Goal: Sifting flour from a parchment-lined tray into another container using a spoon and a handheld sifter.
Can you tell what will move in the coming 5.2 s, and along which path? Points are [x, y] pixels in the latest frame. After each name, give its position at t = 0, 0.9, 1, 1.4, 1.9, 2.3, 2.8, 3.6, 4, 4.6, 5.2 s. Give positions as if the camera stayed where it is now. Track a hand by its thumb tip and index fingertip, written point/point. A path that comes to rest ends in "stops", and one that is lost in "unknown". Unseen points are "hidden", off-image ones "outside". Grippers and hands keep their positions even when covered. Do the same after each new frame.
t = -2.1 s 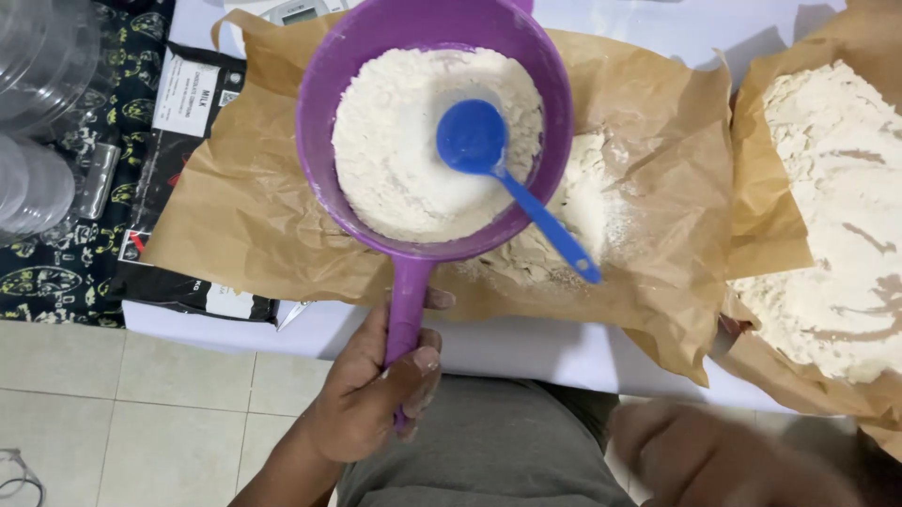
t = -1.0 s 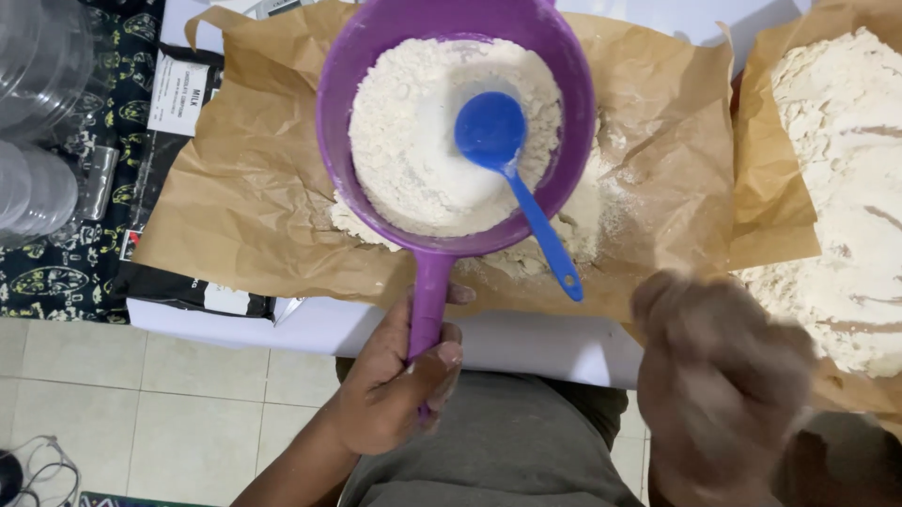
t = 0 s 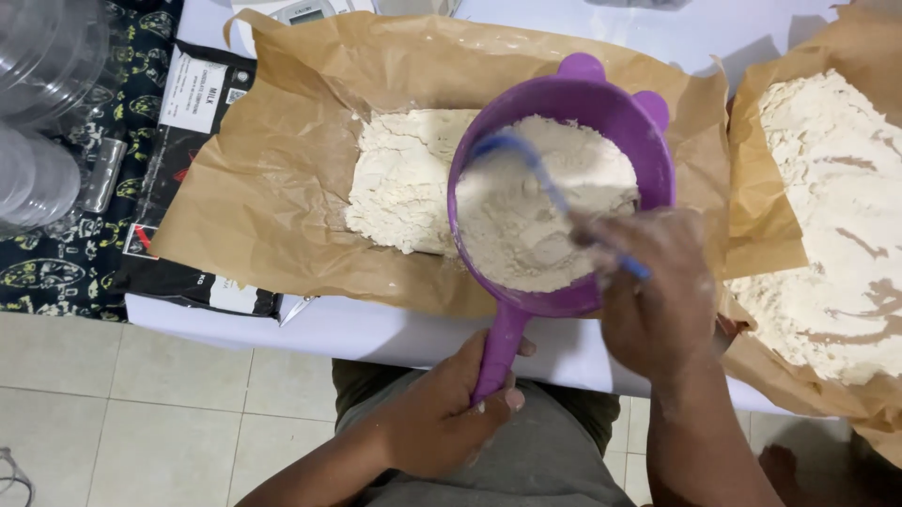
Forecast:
purple plastic sifter: [561, 197] [504, 160] [497, 156] [472, 143] [497, 154] [510, 155] [524, 150] [538, 149] [571, 179] [536, 164] [536, 169]
blue plastic measuring spoon: [554, 194] [596, 142] [598, 126] [575, 124] [621, 141] [530, 218] [611, 155] [620, 208] [575, 176] [680, 132] [578, 225]
left hand: [512, 392]/[529, 349] [462, 371]/[483, 326] [455, 373]/[477, 325] [438, 371]/[463, 320] [468, 370]/[485, 322] [482, 357]/[497, 317] [490, 358]/[505, 318] [508, 352]/[521, 312] [519, 379]/[539, 333] [506, 361]/[521, 322] [498, 359]/[512, 325]
right hand: [622, 260]/[578, 223] [669, 104]/[644, 109] [674, 67]/[654, 82] [633, 105]/[616, 102] [714, 140]/[660, 130] [597, 253]/[563, 234] [651, 225]/[623, 197] [644, 233]/[633, 235] [622, 74]/[603, 121] [803, 60]/[747, 99] [641, 176]/[601, 203]

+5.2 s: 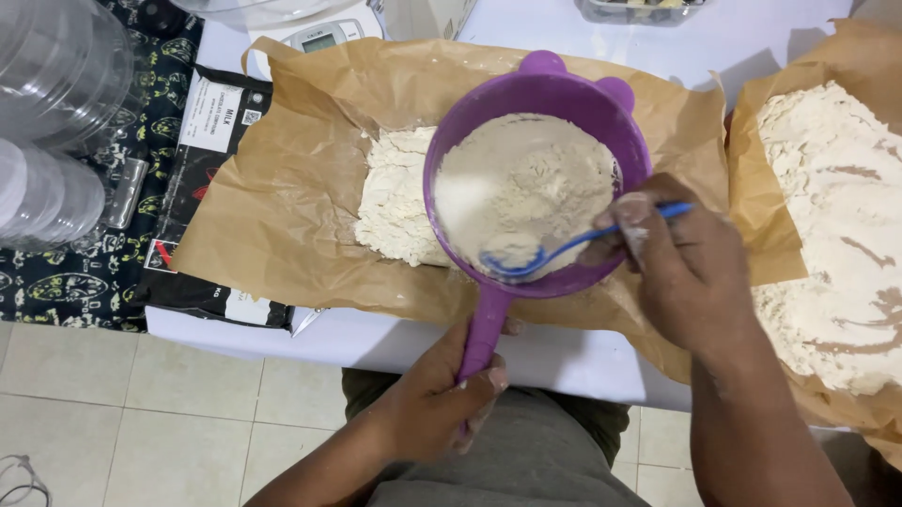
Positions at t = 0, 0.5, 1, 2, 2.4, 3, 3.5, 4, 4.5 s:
purple plastic sifter: [537, 186] [535, 182] [530, 177] [562, 201] [515, 173] [511, 168] [535, 179] [524, 172] [551, 195]
blue plastic measuring spoon: [578, 241] [574, 183] [563, 231] [622, 170] [527, 252] [537, 257] [614, 163] [613, 174] [569, 218]
left hand: [502, 371]/[515, 338] [501, 372]/[518, 332] [500, 371]/[516, 330] [510, 396]/[529, 349] [485, 363]/[500, 321] [483, 355]/[500, 317] [493, 375]/[510, 330] [501, 365]/[515, 321] [523, 390]/[534, 347]
right hand: [638, 194]/[601, 219] [608, 227]/[578, 202] [634, 275]/[600, 241] [676, 220]/[648, 194] [601, 293]/[566, 276] [596, 292]/[570, 279] [642, 222]/[617, 195] [635, 233]/[609, 212] [596, 168]/[588, 192]

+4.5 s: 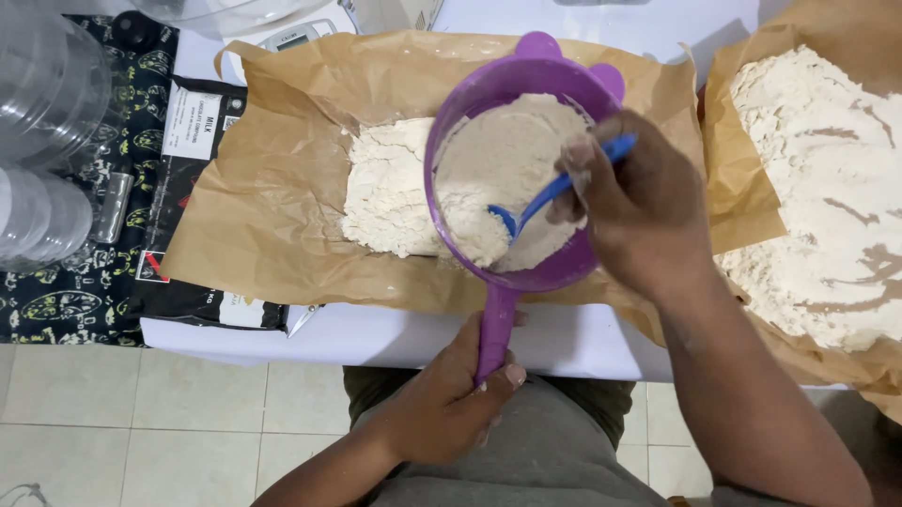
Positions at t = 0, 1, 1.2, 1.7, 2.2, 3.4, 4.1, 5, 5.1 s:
purple plastic sifter: [533, 175] [490, 186] [477, 178] [504, 172] [480, 163] [499, 156] [538, 177] [448, 134] [458, 138]
blue plastic measuring spoon: [550, 193] [495, 156] [486, 213] [587, 117] [454, 216] [546, 188] [523, 178] [533, 201] [557, 161]
left hand: [518, 367]/[528, 326] [496, 372]/[507, 330] [484, 361]/[494, 323] [501, 367]/[510, 323] [485, 357]/[493, 316] [484, 347]/[498, 306] [506, 360]/[520, 320] [462, 326]/[475, 286] [472, 334]/[485, 298]
right hand: [571, 141]/[566, 166] [556, 105]/[531, 133] [538, 148]/[522, 183] [606, 57]/[612, 69] [510, 271]/[475, 245] [616, 214]/[587, 203] [591, 203]/[572, 203] [598, 217]/[566, 224] [618, 186]/[586, 189]

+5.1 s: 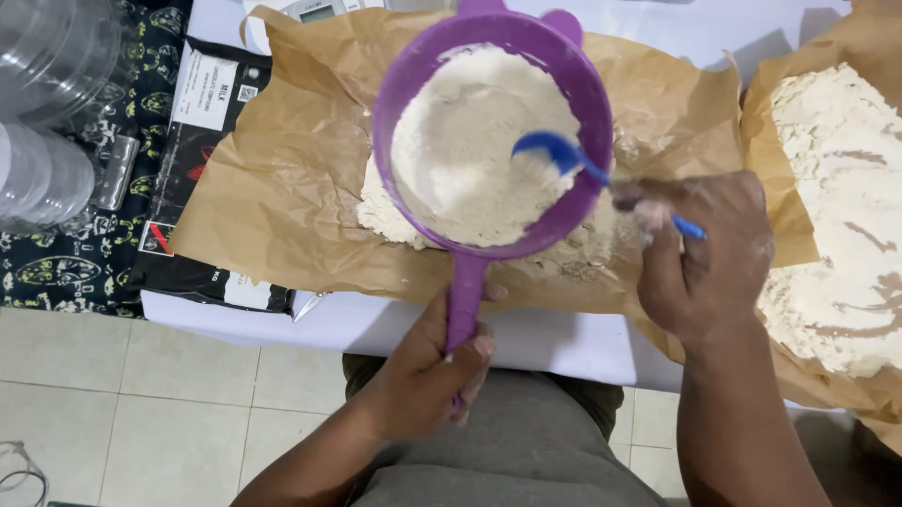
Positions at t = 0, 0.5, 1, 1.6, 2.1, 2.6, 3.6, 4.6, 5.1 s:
purple plastic sifter: [492, 137] [476, 126] [500, 136] [530, 167] [500, 156] [543, 174] [548, 188] [545, 177] [550, 182]
blue plastic measuring spoon: [595, 172] [577, 202] [514, 238] [500, 188] [540, 205] [554, 195] [603, 102] [558, 197] [654, 158]
left hand: [489, 341]/[503, 304] [482, 334]/[495, 292] [491, 340]/[504, 302] [518, 358]/[528, 325] [507, 346]/[516, 307] [535, 364]/[541, 331] [524, 378]/[535, 340] stops
right hand: [660, 205]/[620, 202] [644, 243]/[596, 222] [584, 278]/[545, 258] [541, 243]/[516, 224] [558, 247]/[548, 213] [520, 185]/[560, 202] [691, 33]/[655, 68] [650, 125]/[631, 154] [729, 110]/[707, 146]

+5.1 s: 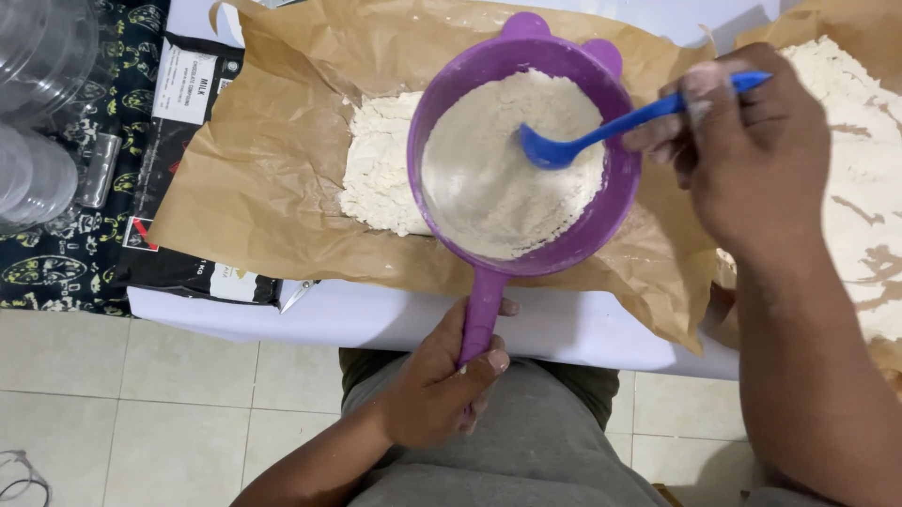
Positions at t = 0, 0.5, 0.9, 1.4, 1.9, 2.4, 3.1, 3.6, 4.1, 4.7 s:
purple plastic sifter: [523, 158] [525, 162] [503, 145] [500, 145] [526, 146] [483, 122] [499, 123] [504, 138] [506, 142] [515, 157]
blue plastic measuring spoon: [620, 125] [612, 101] [566, 78] [470, 158] [567, 94] [585, 143] [605, 146] [583, 130] [555, 190] [552, 165]
left hand: [502, 353]/[515, 313] [511, 362]/[523, 320] [495, 350]/[506, 307] [491, 338]/[503, 300] [503, 337]/[518, 302] [478, 321]/[494, 280] [487, 329]/[502, 290] [493, 341]/[507, 302] [495, 343]/[507, 304] [502, 358]/[515, 315]
right hand: [689, 72]/[672, 111] [626, 57]/[657, 111] [598, 79]/[585, 73] [527, 188]/[493, 168] [594, 119]/[574, 110] [639, 171]/[604, 164] [684, 217]/[639, 197] [638, 193]/[602, 168] [626, 239]/[594, 224] [607, 190]/[586, 180]

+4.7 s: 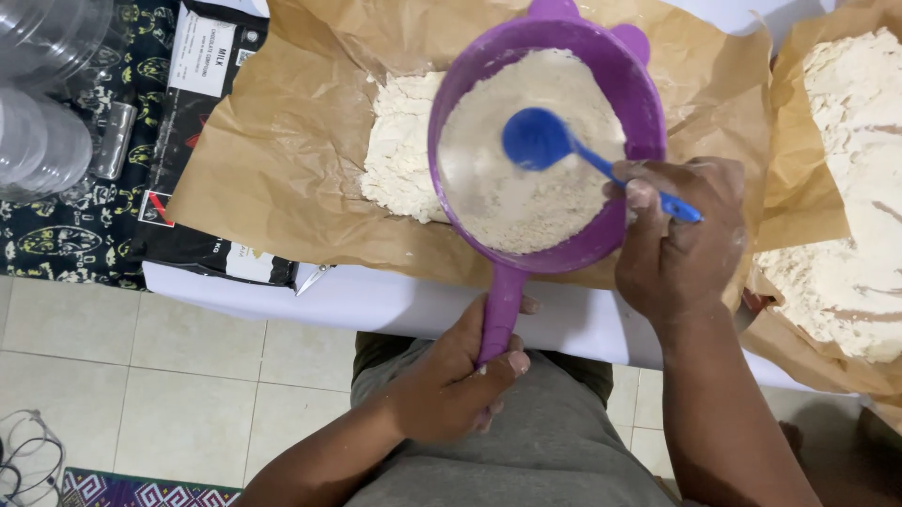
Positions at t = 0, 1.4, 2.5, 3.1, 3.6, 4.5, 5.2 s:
purple plastic sifter: [547, 146] [560, 156] [525, 119] [515, 117] [543, 125] [542, 128] [535, 136]
blue plastic measuring spoon: [588, 156] [609, 138] [619, 162] [634, 132] [639, 136] [679, 123] [625, 159]
left hand: [522, 355]/[536, 311] [521, 356]/[540, 315] [512, 323]/[531, 283] [510, 317]/[529, 280] [525, 328]/[546, 294] [529, 330]/[546, 293] [532, 332]/[543, 292]
right hand: [646, 187]/[622, 174] [665, 184]/[645, 167] [684, 209]/[659, 195] [700, 184]/[678, 166] [710, 189]/[684, 168] [725, 180]/[705, 169] [653, 202]/[659, 171]

